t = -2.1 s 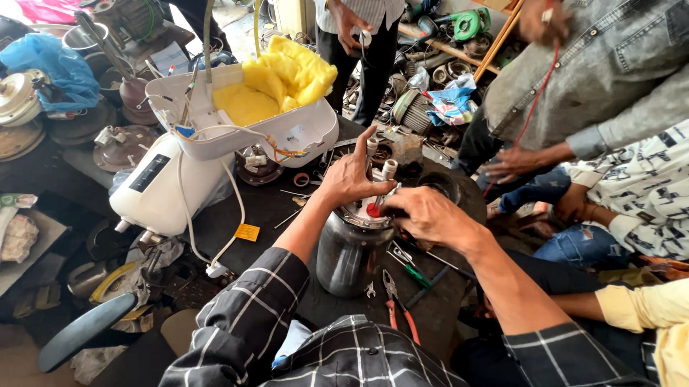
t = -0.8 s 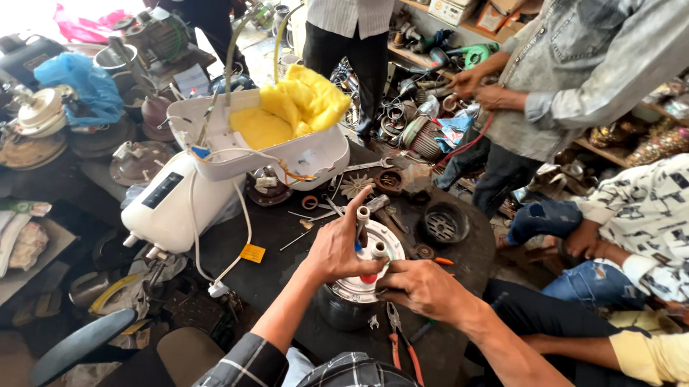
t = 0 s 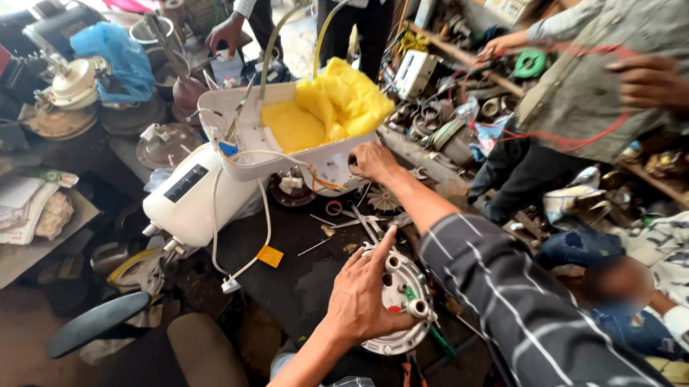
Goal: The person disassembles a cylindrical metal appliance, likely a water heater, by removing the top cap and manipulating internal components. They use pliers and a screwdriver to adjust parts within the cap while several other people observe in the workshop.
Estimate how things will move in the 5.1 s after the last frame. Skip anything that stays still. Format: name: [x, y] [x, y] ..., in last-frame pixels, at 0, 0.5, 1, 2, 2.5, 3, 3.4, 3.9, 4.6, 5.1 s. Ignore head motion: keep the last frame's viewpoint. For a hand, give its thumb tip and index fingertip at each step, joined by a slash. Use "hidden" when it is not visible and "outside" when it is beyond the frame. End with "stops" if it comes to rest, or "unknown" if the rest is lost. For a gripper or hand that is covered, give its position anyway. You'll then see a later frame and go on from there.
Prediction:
steel water heater tank with white cap: [390, 312] [392, 301] [392, 305] [395, 305] [396, 303] [400, 301] [414, 308] [395, 296] [398, 317] [402, 325]
red-handled pliers: [411, 371] [411, 371] [411, 371] [479, 351] [488, 350] [496, 341] [506, 327] [454, 385] outside outside
left hand: [415, 316]/[387, 224] [415, 314]/[384, 219] [428, 293]/[402, 203] [456, 241]/[415, 167] [456, 241]/[418, 165] [452, 241]/[429, 161] [462, 239]/[434, 165] [437, 230]/[403, 157] [433, 259]/[394, 184] [437, 269]/[394, 198]
right hand: [353, 166]/[353, 158] [357, 163]/[356, 158] [432, 369]/[436, 351] outside/[487, 345] [495, 377]/[488, 329] [500, 359]/[501, 326] [516, 348]/[514, 332] outside/[457, 383] [447, 292]/[450, 283] [445, 301]/[450, 296]

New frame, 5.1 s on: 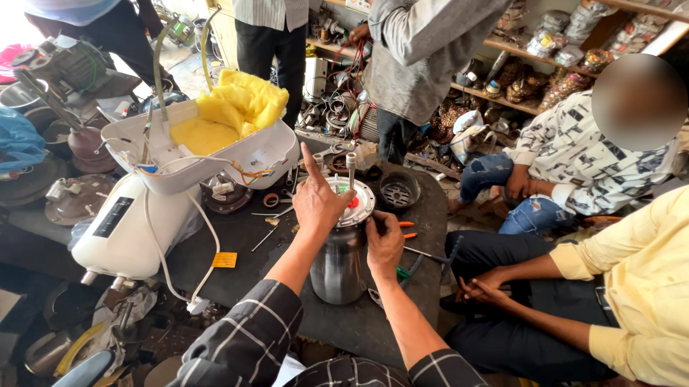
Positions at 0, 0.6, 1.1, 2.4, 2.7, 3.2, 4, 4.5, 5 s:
steel water heater tank with white cap: [342, 247] [354, 235] [343, 242] [327, 235] [329, 239] [330, 239] [331, 234] [333, 237] [335, 243]
red-handled pliers: [378, 301] [378, 301] [378, 301] [405, 235] [381, 192] [379, 182] [382, 203] [405, 299] [415, 297]
left hand: [352, 193]/[296, 145] [378, 233]/[335, 172] [347, 223]/[319, 171] [323, 197]/[317, 144] [326, 196]/[322, 142] [325, 197]/[323, 144] [331, 187]/[320, 137] [334, 193]/[329, 139] [342, 203]/[337, 148]
right hand: [370, 219]/[373, 215] [384, 219]/[382, 215] [360, 206]/[361, 203] [418, 251]/[407, 242] [406, 212]/[387, 192] [398, 199]/[380, 185] [400, 226]/[394, 211] [394, 288]/[401, 275] [352, 193]/[354, 188]

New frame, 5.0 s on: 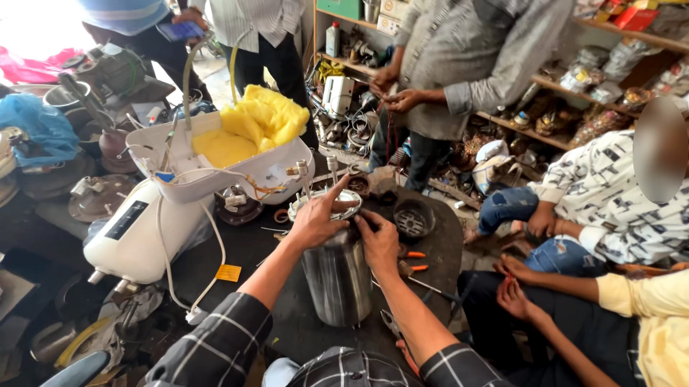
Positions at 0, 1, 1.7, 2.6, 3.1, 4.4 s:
steel water heater tank with white cap: [335, 267] [346, 269] [329, 241] [327, 250] [331, 248] [333, 249]
red-handled pliers: [399, 340] [399, 340] [399, 340] [395, 302] [378, 211] [384, 219]
left hand: [345, 227]/[344, 172] [378, 294]/[402, 250] [353, 247]/[369, 194] [340, 219]/[372, 174] [351, 218]/[386, 177] [360, 215]/[390, 166]
right hand: [356, 217]/[359, 212] [388, 282]/[387, 276] [396, 292]/[407, 281] [404, 348]/[413, 336] [422, 270]/[409, 250] [410, 276]/[415, 267]

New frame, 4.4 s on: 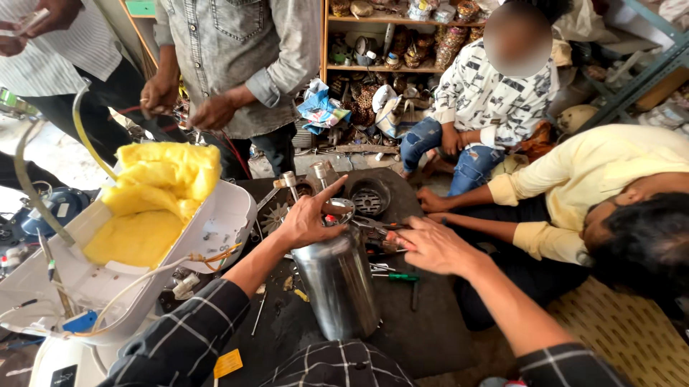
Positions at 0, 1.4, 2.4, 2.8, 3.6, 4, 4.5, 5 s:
steel water heater tank with white cap: [336, 276] [338, 283] [358, 295] [357, 281] stops
red-handled pliers: [389, 232] hidden [451, 374] stops
left hand: [341, 229]/[343, 168] [355, 256]/[354, 193] [395, 326]/[406, 265] [395, 331]/[406, 273] [389, 317]/[405, 274] [391, 323]/[404, 279] stops
right hand: [410, 255]/[409, 243] [369, 247]/[369, 239] [402, 304]/[404, 288] [400, 291]/[403, 281] [389, 277]/[391, 264] stops

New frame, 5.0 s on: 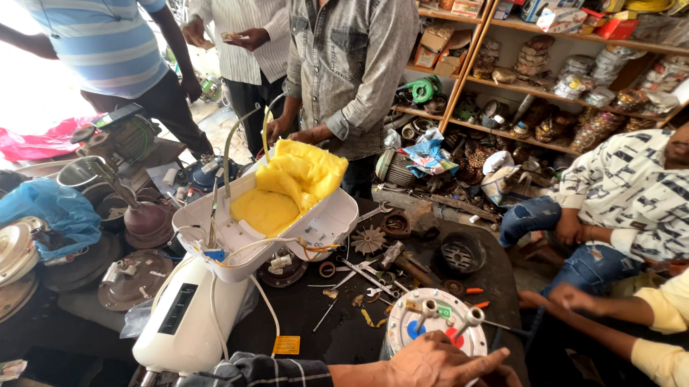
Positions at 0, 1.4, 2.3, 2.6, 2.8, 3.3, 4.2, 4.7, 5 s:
left hand: [472, 384]/[501, 351] outside/[508, 342] outside/[508, 345] outside/[507, 355] outside/[505, 355] outside/[507, 349] [473, 385]/[496, 334] [422, 339]/[415, 299] [430, 352]/[386, 280]
right hand: [463, 347]/[468, 331] [480, 381]/[479, 366] [487, 386]/[487, 372] [480, 370]/[485, 355] [479, 363]/[484, 348] outside/[489, 371] [497, 382]/[488, 365] [480, 371]/[487, 361] [481, 370]/[480, 355]

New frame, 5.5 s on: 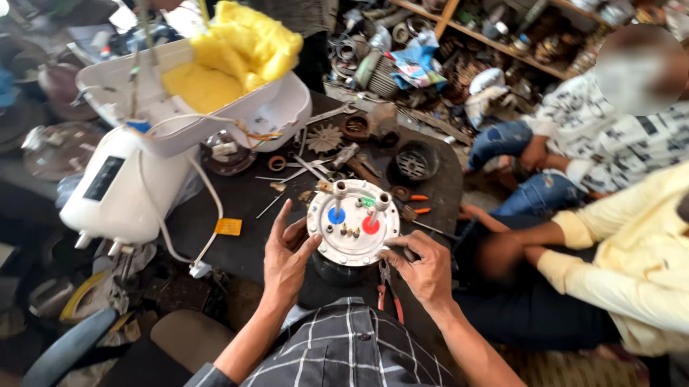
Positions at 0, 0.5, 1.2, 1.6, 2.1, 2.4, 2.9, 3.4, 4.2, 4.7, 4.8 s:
left hand: [321, 237]/[290, 201] [312, 235]/[287, 211] [306, 236]/[283, 218] [307, 236]/[284, 218] [307, 234]/[284, 217] [307, 234]/[284, 216] [305, 235]/[283, 216] [307, 235]/[285, 217] [307, 235]/[278, 215] [384, 260]/[393, 223] [384, 259]/[408, 225]
right hand: [379, 254]/[388, 241] [380, 257]/[385, 243] [369, 255]/[383, 242] [374, 255]/[379, 242] [376, 257]/[379, 241] [371, 254]/[383, 241] [372, 255]/[385, 243] [385, 255]/[382, 238] [396, 247]/[389, 234] [398, 243]/[402, 229] [410, 243]/[419, 232]

